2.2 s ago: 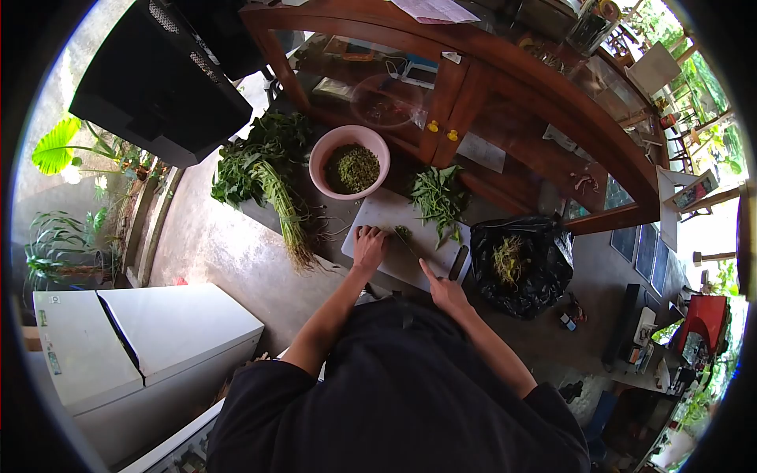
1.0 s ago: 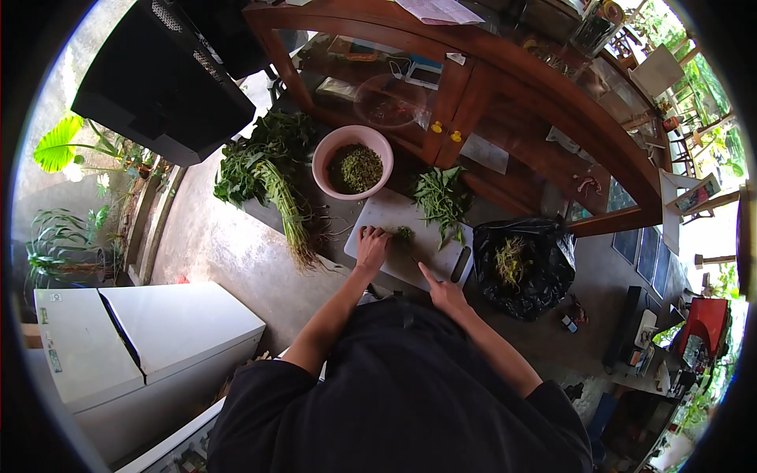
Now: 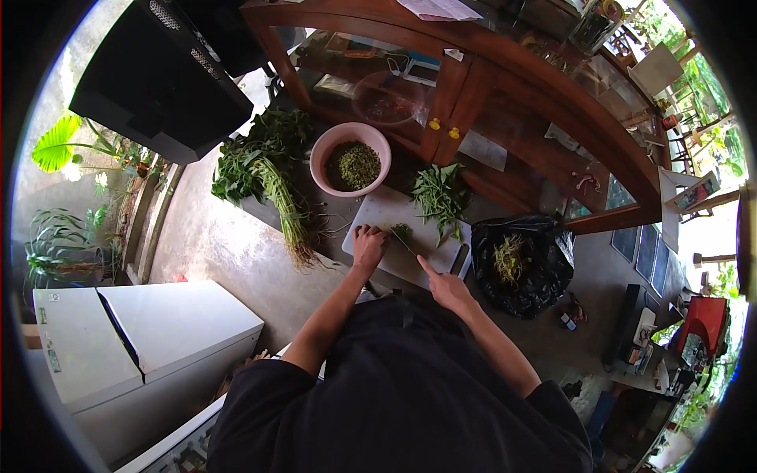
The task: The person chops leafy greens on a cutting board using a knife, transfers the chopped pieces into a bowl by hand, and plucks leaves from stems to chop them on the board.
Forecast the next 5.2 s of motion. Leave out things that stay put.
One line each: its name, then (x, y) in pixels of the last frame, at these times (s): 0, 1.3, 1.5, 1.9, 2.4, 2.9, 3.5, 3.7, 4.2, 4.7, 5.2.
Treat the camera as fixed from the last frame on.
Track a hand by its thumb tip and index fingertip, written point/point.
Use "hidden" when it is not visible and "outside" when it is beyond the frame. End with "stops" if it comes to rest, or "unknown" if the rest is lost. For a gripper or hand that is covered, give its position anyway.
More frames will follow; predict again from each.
small bunch of green stems: (382, 233) (382, 234) (383, 235) (381, 236) (368, 241) (382, 237) (381, 241) (381, 239) (381, 240) (381, 241) (374, 247)
left hand: (387, 238)/(387, 233) (389, 241)/(388, 236) (389, 239)/(388, 235) (388, 241)/(388, 235) (377, 240)/(369, 242) (386, 243)/(387, 238) (386, 245)/(387, 242) (386, 246)/(386, 243) (385, 246)/(386, 243) (384, 247)/(386, 242) (382, 250)/(377, 247)
right hand: (432, 280)/(423, 251) (426, 279)/(418, 251) (430, 282)/(422, 255) (436, 282)/(432, 255) (424, 273)/(423, 261) (425, 275)/(425, 260) (428, 278)/(426, 264) (428, 278)/(425, 264) (434, 279)/(431, 265) (431, 272)/(429, 257) (423, 275)/(427, 269)

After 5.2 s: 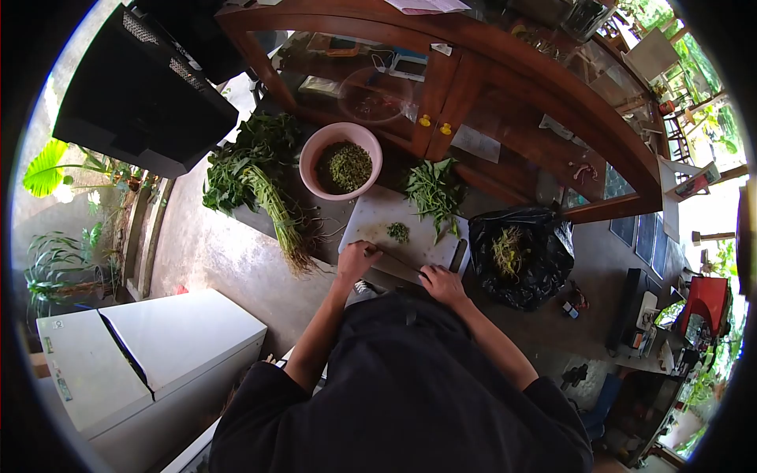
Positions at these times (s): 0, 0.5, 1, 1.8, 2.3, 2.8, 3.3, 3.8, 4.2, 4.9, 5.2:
kitchen knife: (406, 265) (416, 246) (412, 232) (422, 242) stops
small bunch of green stems: (370, 250) (376, 234) hidden hidden hidden hidden hidden hidden hidden hidden hidden
left hand: (379, 251)/(374, 249) (386, 239)/(379, 237) (391, 222)/(382, 224) (407, 233)/(403, 232) (434, 220)/(433, 215) (439, 221)/(435, 214) (433, 216)/(432, 210) (432, 225)/(429, 219) (429, 218)/(430, 209) (434, 219)/(433, 215) (434, 220)/(433, 220)
right hand: (422, 274)/(425, 268) (427, 258)/(429, 252) (426, 250)/(430, 242) (412, 250)/(423, 242) (453, 214)/(455, 209) (448, 214)/(452, 212) (461, 207)/(460, 208) (458, 217)/(457, 216) (459, 213)/(460, 213) (444, 218)/(443, 216) (442, 221)/(443, 217)

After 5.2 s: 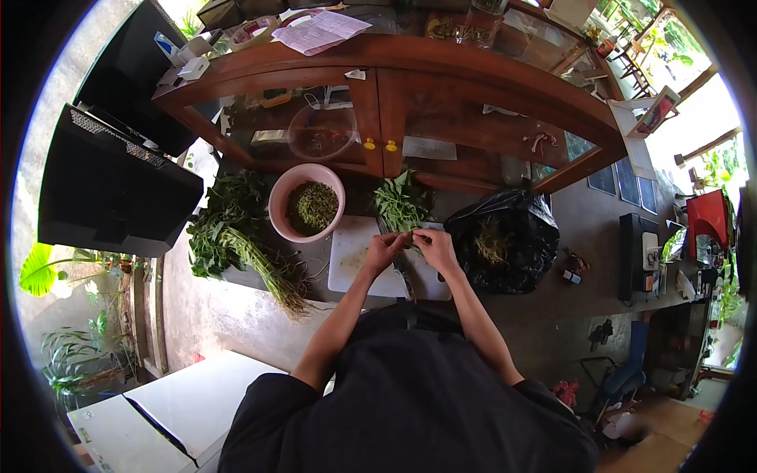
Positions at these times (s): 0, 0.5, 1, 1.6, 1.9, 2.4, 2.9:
leafy green sprig: (409, 240) (402, 247) (389, 267) (379, 274) (374, 276) (360, 274) (361, 257)
left hand: (406, 234)/(406, 235) (398, 239)/(401, 237) (381, 256)/(384, 255) (370, 257)/(371, 253) (370, 261)/(370, 258) (358, 261)/(356, 255) (359, 259)/(361, 254)
right hand: (414, 234)/(415, 230) (405, 241)/(405, 240) (388, 260)/(385, 259) (381, 271)/(378, 268) (379, 274)/(377, 271) (396, 270)/(404, 255) (408, 269)/(410, 258)

